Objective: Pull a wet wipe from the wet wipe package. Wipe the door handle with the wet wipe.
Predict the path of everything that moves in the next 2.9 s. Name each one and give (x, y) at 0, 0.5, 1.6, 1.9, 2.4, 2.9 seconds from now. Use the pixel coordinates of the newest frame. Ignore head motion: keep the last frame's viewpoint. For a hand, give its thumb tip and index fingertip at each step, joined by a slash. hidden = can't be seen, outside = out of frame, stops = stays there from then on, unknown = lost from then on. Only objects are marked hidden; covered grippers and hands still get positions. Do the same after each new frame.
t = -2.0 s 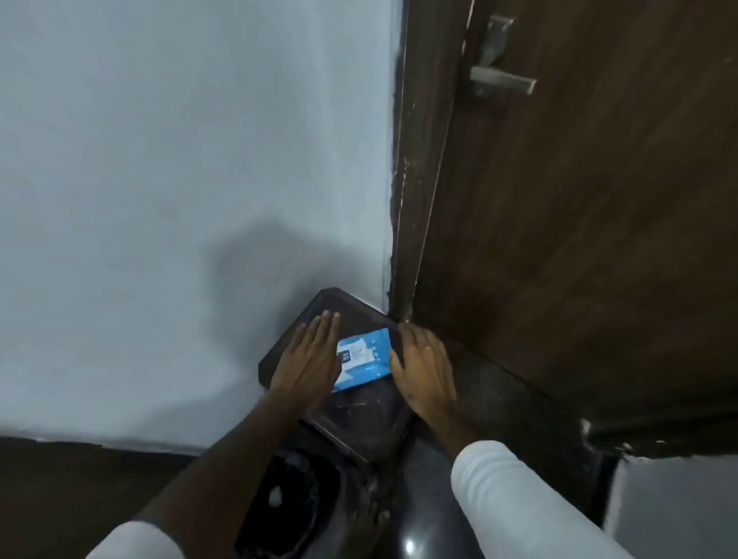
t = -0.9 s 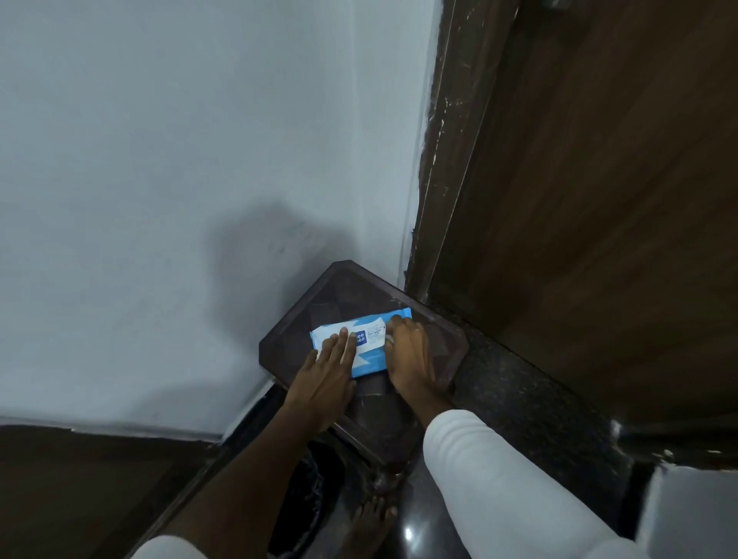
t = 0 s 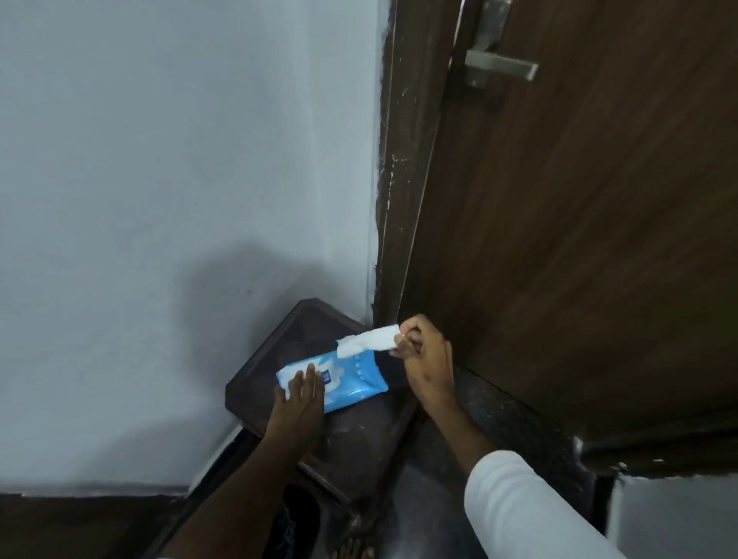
white wet wipe: (369, 340) (509, 117) outside outside outside outside
left hand: (319, 416)/(317, 372) (492, 134)/(480, 115) outside outside outside outside/(531, 0)
right hand: (400, 337)/(401, 337) (574, 90)/(579, 81) outside outside outside outside

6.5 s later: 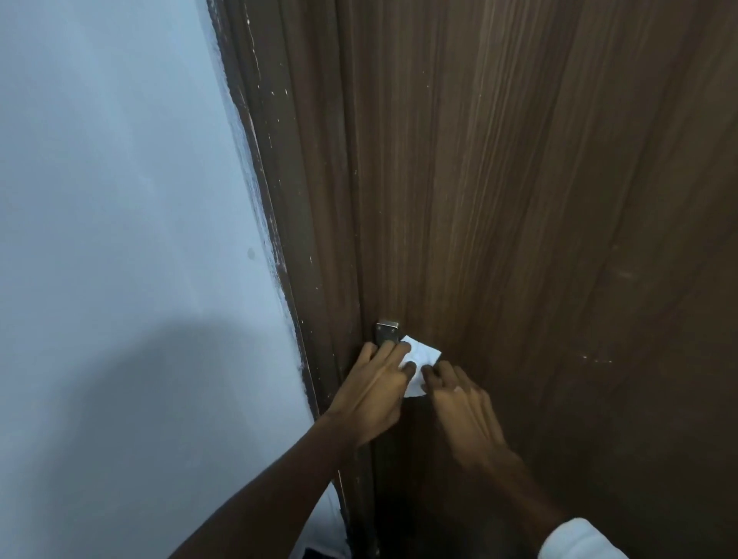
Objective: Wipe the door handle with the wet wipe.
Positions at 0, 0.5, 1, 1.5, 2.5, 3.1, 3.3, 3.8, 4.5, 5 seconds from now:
white wet wipe: (419, 364) (422, 385) (372, 313) (375, 346) (394, 358) (391, 354) (392, 364) (406, 364) (384, 352) (378, 353)
left hand: (394, 398)/(402, 372) (393, 389)/(413, 360) (398, 402)/(408, 370) (396, 430)/(402, 378) (378, 360)/(382, 359) (381, 354)/(371, 361) (379, 356)/(365, 370) (404, 355)/(389, 369) (384, 357)/(390, 365) (387, 353)/(388, 352)

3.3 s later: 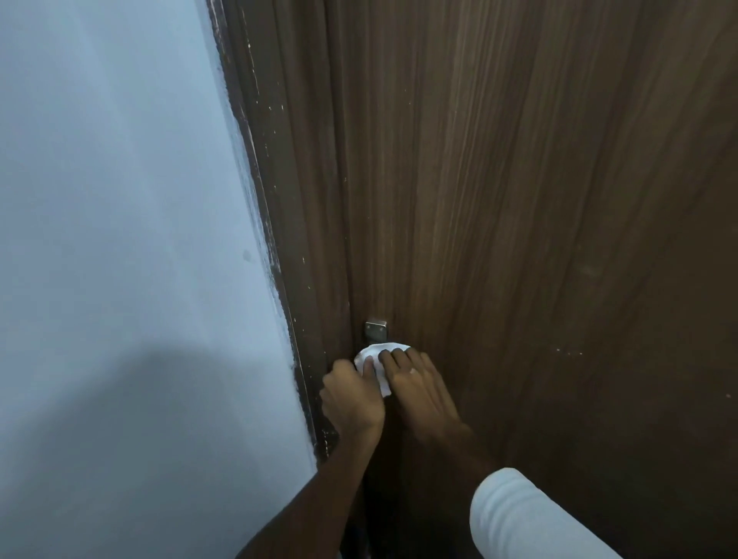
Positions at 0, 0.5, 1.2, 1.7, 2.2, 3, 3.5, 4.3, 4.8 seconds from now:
white wet wipe: (381, 361) (394, 361) (373, 350) (367, 351) (365, 344) (384, 327) (373, 344) (389, 359) (409, 361)
left hand: (368, 353)/(355, 367) (392, 352)/(378, 367) (373, 355)/(378, 362) (376, 352)/(377, 351) (365, 344)/(375, 360) (379, 314)/(370, 332) (365, 347)/(361, 358) (411, 362)/(392, 370) (434, 366)/(414, 370)
right hand: (388, 382)/(383, 366) (414, 405)/(408, 373) (379, 374)/(380, 379) (380, 355)/(371, 336) (383, 359)/(371, 345) (409, 374)/(402, 364) (414, 381)/(404, 375) (414, 379)/(413, 373) (432, 383)/(430, 373)

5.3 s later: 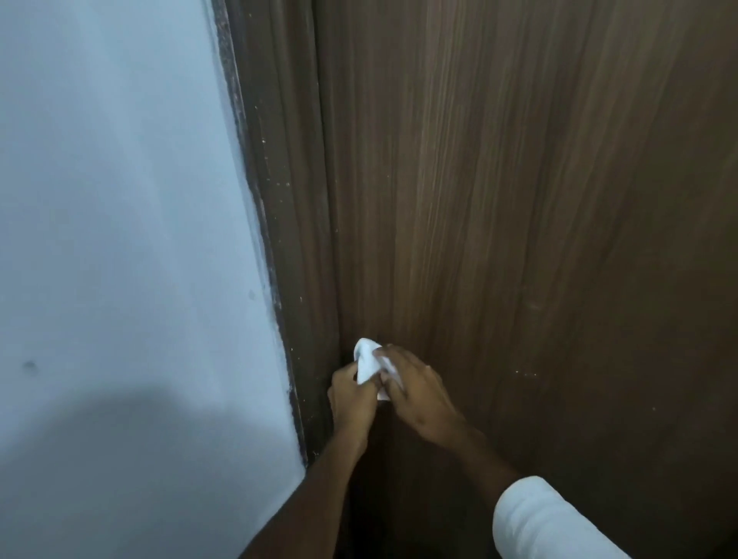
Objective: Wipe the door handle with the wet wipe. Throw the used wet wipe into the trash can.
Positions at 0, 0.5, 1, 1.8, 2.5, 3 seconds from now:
white wet wipe: (372, 364) (365, 368) (325, 409) hidden hidden hidden
left hand: (379, 363)/(381, 368) (337, 329)/(336, 349) (285, 399)/(276, 359) unknown
right hand: (384, 371)/(377, 350) (390, 365)/(389, 347) (375, 435)/(373, 407) unknown

